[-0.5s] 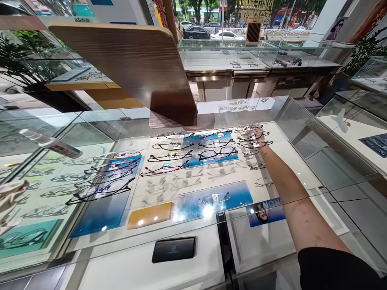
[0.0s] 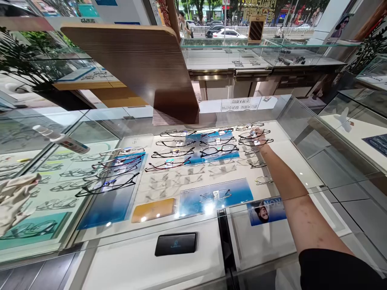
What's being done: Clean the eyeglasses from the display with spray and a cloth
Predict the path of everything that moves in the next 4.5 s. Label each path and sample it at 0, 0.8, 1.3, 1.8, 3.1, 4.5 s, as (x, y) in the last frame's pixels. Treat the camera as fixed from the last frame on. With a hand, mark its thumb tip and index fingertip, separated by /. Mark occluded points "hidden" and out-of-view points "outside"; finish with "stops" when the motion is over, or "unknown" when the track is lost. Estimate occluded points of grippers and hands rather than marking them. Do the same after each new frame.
dark-framed eyeglasses: (255, 142) (255, 142) (255, 142) (259, 143) (234, 182) (232, 170)

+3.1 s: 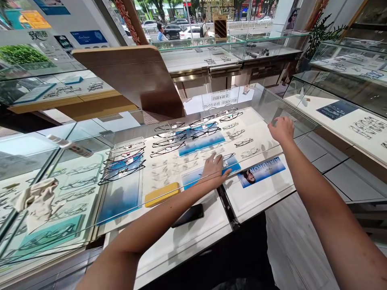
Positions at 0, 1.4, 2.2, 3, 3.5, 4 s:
thin dark-rimmed eyeglasses: (230, 117) (230, 117) (230, 117) (225, 115) (232, 109) (234, 190)
left hand: (231, 170)/(225, 159) (228, 159)/(222, 156) (209, 194)/(204, 202) (108, 194)/(104, 212) (112, 193)/(105, 210) (126, 193)/(119, 208)
right hand: (269, 124)/(274, 121) (269, 124)/(274, 121) (260, 121)/(260, 116) (228, 120)/(227, 115) (239, 112)/(233, 111) (242, 185)/(238, 187)

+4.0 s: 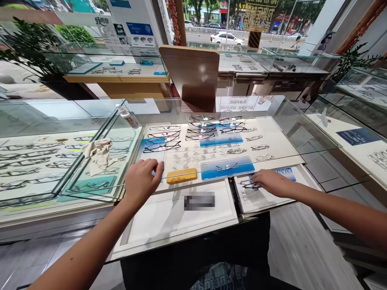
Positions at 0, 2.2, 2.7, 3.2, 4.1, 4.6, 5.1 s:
thin dark-rimmed eyeglasses: (250, 184) hidden (232, 140) hidden hidden hidden (230, 142)
black-framed eyeglasses: (233, 130) (233, 130) (233, 130) (233, 130) (233, 128) (232, 130) (226, 181)
left hand: (162, 163)/(155, 174) (158, 165)/(153, 175) (160, 166)/(155, 175) (165, 165)/(162, 171) (169, 163)/(167, 168) (168, 164)/(164, 170) (159, 165)/(155, 170)

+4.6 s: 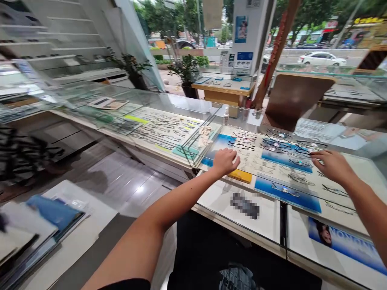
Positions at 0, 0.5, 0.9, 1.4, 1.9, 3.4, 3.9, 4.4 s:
black-framed eyeglasses: (307, 155) (298, 199) (270, 179) (271, 168) stops
black-framed eyeglasses: (308, 145) (308, 145) (308, 145) (308, 145) (308, 145) hidden (308, 142) (288, 191)
left hand: (239, 158)/(234, 161) (233, 156)/(229, 158) stops
right hand: (312, 158)/(310, 159) (309, 214)/(296, 206) (271, 191)/(270, 183) (270, 172)/(270, 172) (267, 182)/(268, 182) unknown

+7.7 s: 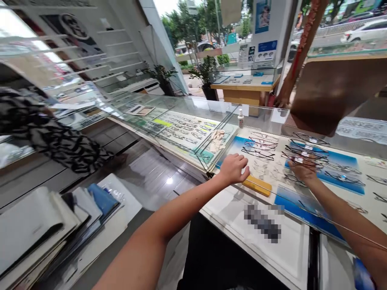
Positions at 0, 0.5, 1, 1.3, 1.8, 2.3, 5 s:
black-framed eyeglasses with tag: (302, 160) (302, 160) (302, 160) (302, 160) (302, 160) (308, 172) hidden
left hand: (248, 169)/(244, 169) (253, 166)/(250, 165) (253, 167)/(249, 166) (251, 166)/(247, 168) (249, 167)/(244, 169) (249, 168)/(244, 169) (232, 147)/(224, 139)

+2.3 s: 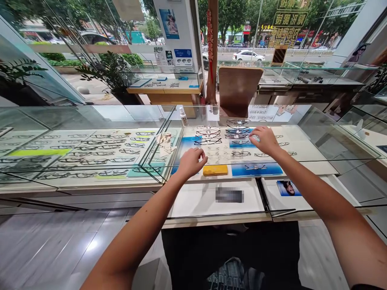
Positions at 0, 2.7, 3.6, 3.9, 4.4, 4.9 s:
black-framed eyeglasses with tag: (243, 141) hidden (217, 161) (217, 163) hidden hidden
left hand: (206, 157)/(202, 160) (183, 145)/(172, 142) stops

